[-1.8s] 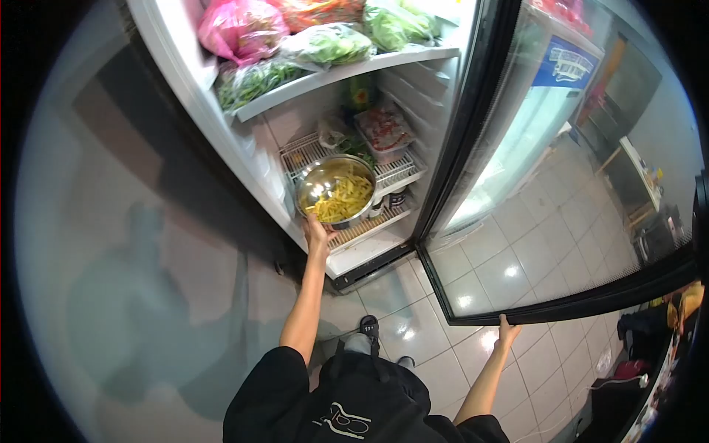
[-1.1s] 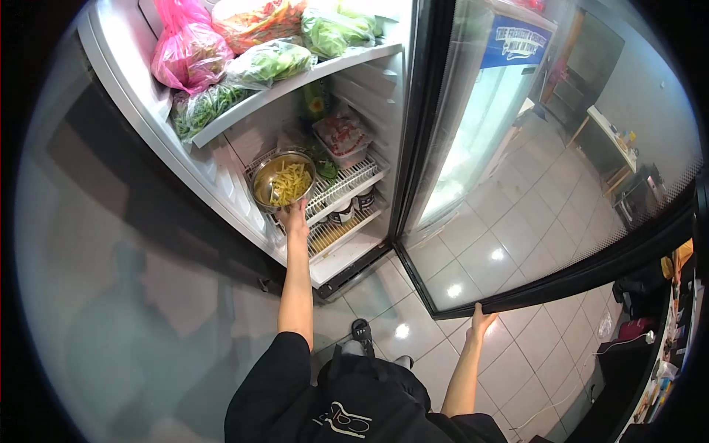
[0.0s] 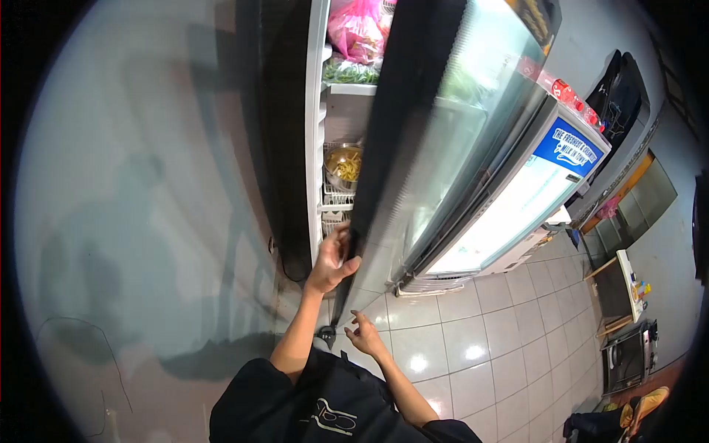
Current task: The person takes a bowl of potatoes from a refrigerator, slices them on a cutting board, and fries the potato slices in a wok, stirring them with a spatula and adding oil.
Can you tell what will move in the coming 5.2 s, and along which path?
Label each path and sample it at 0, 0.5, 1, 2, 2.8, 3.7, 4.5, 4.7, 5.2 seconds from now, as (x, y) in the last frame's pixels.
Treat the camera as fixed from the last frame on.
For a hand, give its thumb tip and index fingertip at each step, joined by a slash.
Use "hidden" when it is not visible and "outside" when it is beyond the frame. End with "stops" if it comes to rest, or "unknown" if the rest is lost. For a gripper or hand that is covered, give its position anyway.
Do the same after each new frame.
black-framed glass refrigerator door: (427, 150) (391, 131) (383, 117) hidden hidden hidden hidden hidden hidden
left hand: (360, 261)/(354, 217) (315, 162)/(298, 146) (313, 148)/(295, 141) outside outside unknown
right hand: (346, 326)/(354, 308) (371, 301)/(370, 299) (408, 311)/(406, 309) outside outside unknown

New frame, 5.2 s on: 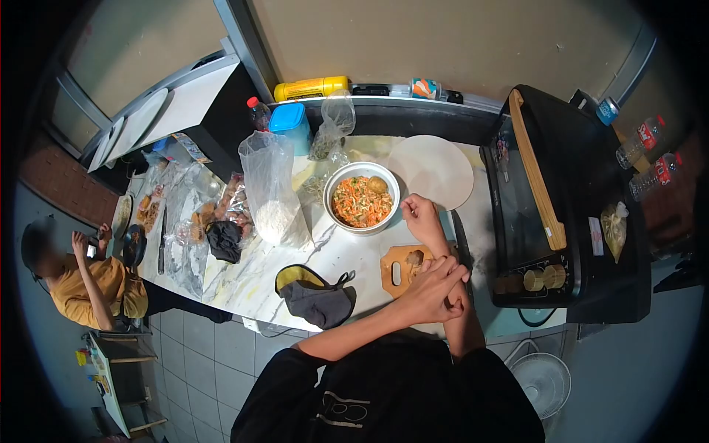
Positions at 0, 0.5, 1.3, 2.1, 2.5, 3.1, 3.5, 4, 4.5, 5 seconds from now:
bowl of chopped mixed vegetables: (361, 198) (361, 198) (360, 196) (347, 174) stops
kitchen knife: (461, 239) (461, 239) (461, 239) (461, 239) (461, 239) (461, 239) (461, 239) (463, 251) (464, 259) (456, 261)
left hand: (459, 305)/(464, 275) (460, 305)/(464, 278) (344, 219)/(337, 207) (341, 193)/(332, 189) (355, 209)/(335, 198) (409, 259)/(408, 242) (416, 272)/(417, 248) (419, 267)/(423, 246) (425, 268)/(423, 251) (444, 289)/(430, 248)
right hand: (403, 203)/(405, 204) (401, 198)/(406, 203) (388, 205)/(390, 211) (386, 176)/(388, 189) (450, 200)/(456, 201) (455, 199)/(463, 209) (455, 204)/(460, 213) (466, 280)/(477, 271) (465, 297)/(472, 292) (454, 299)/(457, 300)

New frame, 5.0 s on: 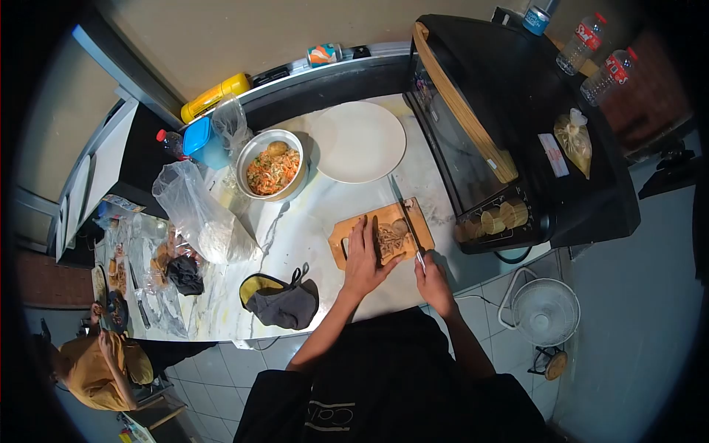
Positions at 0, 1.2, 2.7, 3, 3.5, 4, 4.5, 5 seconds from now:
kitchen knife: (408, 219) (400, 224) (410, 224) (415, 233) (415, 233) (415, 233) hidden hidden
left hand: (400, 254)/(371, 217) (389, 231)/(370, 201) (360, 242)/(357, 228) (359, 243)/(358, 228) (370, 279)/(375, 276) outside outside outside
right hand: (417, 261)/(421, 260) (399, 268)/(403, 268) (415, 259)/(430, 253) (435, 290)/(448, 284) (462, 407)/(468, 407) outside outside outside

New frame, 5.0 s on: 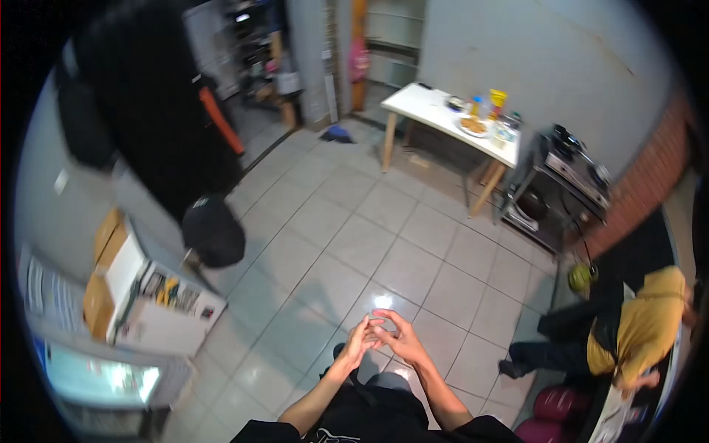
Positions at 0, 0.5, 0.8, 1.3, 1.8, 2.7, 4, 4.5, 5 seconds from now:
slotted metal spatula: hidden (581, 152) (581, 152) (581, 152) (581, 152) (583, 137) (581, 130) (578, 130) (574, 132)
left hand: (362, 316)/(380, 324) (463, 217)/(472, 241) (484, 162)/(492, 182) (536, 150)/(538, 160) (560, 141)/(560, 148) (553, 126)/(551, 124) stops
right hand: (378, 327)/(375, 313) (449, 211)/(436, 220) (483, 158)/(474, 161) (528, 144)/(535, 142) (579, 163)/(583, 162) (587, 142)/(589, 142) (584, 129)/(584, 131) stops

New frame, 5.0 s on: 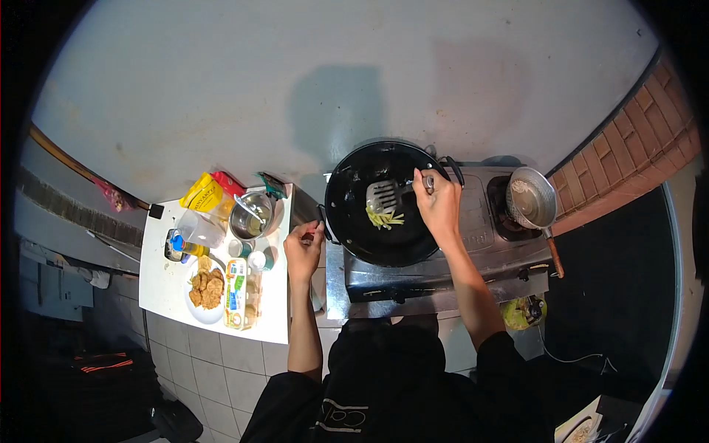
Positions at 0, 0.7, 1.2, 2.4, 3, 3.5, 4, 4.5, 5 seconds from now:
slotted metal spatula: (398, 190) (404, 214) (405, 214) (409, 213) (429, 228) (422, 220) (423, 223) (438, 223) (425, 211)
right hand: (417, 171)/(421, 177) (432, 201)/(429, 210) (429, 210)/(430, 208) (431, 209)/(433, 207) (454, 222)/(456, 219) (450, 223)/(451, 219) (450, 222)/(450, 221) (451, 229)/(456, 221) (432, 222)/(434, 211)

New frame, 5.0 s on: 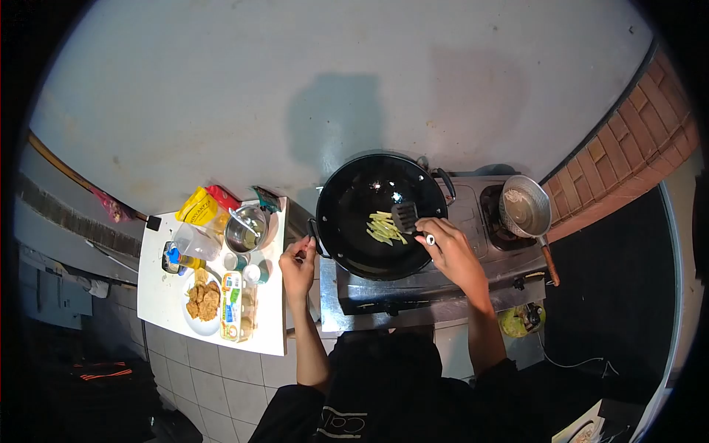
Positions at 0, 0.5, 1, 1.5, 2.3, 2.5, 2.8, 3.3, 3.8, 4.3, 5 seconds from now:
slotted metal spatula: (413, 225) (417, 220) (406, 219) (414, 212) (411, 213) (428, 220) (414, 217) (390, 227) (431, 234) (438, 222) (458, 253)
right hand: (420, 236)/(422, 225) (428, 241)/(429, 228) (415, 233)/(418, 226) (428, 221)/(431, 213) (422, 217)/(425, 210) (436, 222)/(440, 216) (426, 224)/(429, 215) (415, 245)/(402, 239) (457, 243)/(456, 236) (463, 227)/(461, 221) (491, 273)/(492, 261)

